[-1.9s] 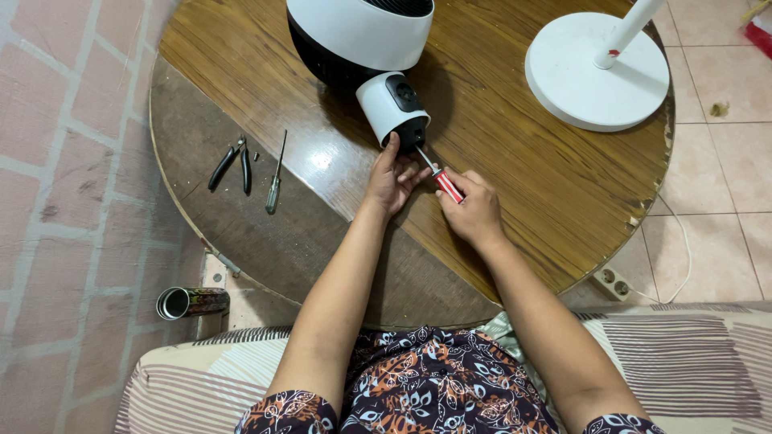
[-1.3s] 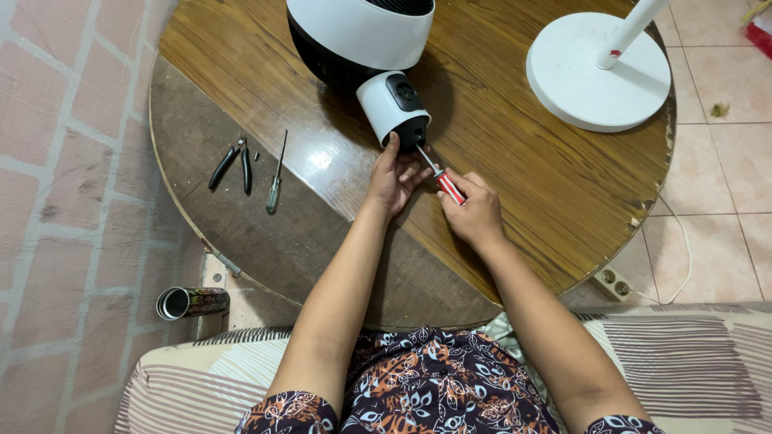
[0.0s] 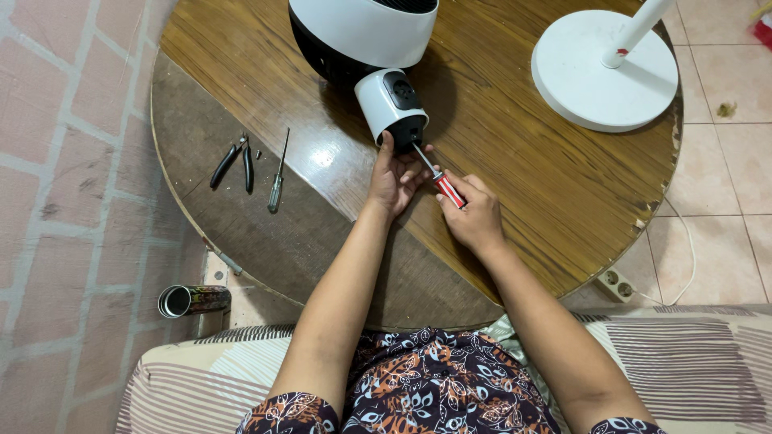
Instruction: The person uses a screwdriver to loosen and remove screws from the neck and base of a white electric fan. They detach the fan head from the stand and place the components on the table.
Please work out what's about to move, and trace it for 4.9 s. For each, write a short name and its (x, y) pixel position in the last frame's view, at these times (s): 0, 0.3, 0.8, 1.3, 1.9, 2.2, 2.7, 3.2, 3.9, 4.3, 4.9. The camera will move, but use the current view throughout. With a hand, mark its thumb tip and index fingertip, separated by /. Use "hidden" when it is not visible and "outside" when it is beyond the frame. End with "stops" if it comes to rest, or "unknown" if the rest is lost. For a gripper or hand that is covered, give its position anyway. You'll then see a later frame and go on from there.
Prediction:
white and black fan head: (368, 52) (368, 52) (369, 53) (371, 52) (390, 53) stops
flag-patterned screwdriver: (448, 188) (444, 193) (457, 205) (488, 191) (507, 174) (506, 173) (513, 175) stops
small metal fastener: hidden hidden (404, 171) hidden hidden hidden hidden hidden (417, 204) (422, 198) (423, 196)
left hand: (380, 133)/(429, 152) (378, 134)/(417, 139) (380, 133)/(410, 147) (377, 135)/(392, 150) (383, 142)/(385, 155) (379, 146)/(380, 158) (397, 181)/(390, 186) (401, 200)/(410, 174) (410, 208)/(413, 178) (406, 193)/(400, 173) (413, 193)/(400, 176)
right hand: (442, 197)/(447, 172) (439, 200)/(442, 177) (452, 217)/(451, 192) (484, 200)/(486, 180) (502, 182)/(511, 166) (497, 181)/(514, 161) (426, 205)/(425, 190) (424, 209)/(421, 196) (425, 206)/(426, 200) (428, 202)/(428, 201) (428, 199)/(428, 200)

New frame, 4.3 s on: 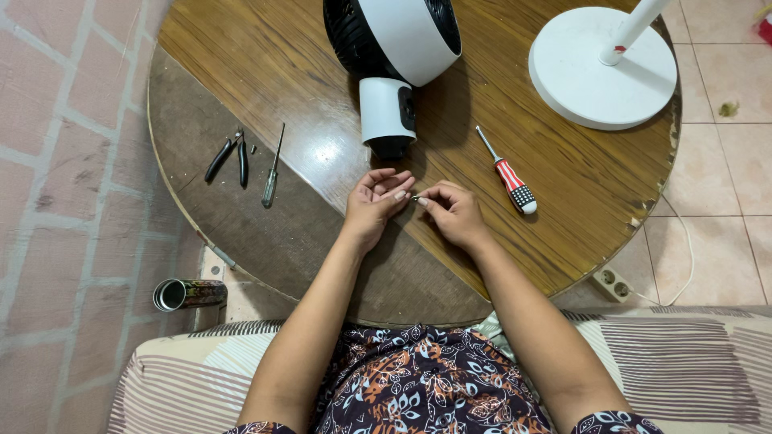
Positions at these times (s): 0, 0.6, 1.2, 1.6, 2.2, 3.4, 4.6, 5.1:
small metal fastener: (414, 198) (416, 195) (412, 197) (404, 204) (302, 186) hidden (227, 156) (227, 156)
left hand: (398, 192)/(393, 172) (406, 192)/(394, 174) (402, 195)/(391, 175) (395, 203)/(385, 183) (305, 197)/(300, 190) (230, 144)/(230, 141) (374, 191)/(352, 158) (383, 177)/(343, 131)
right hand: (421, 201)/(421, 200) (421, 198)/(421, 199) (417, 198)/(414, 196) (412, 206)/(414, 204) (321, 185)/(324, 192) (272, 158)/(275, 158) (406, 187)/(409, 182) (394, 175)/(422, 128)

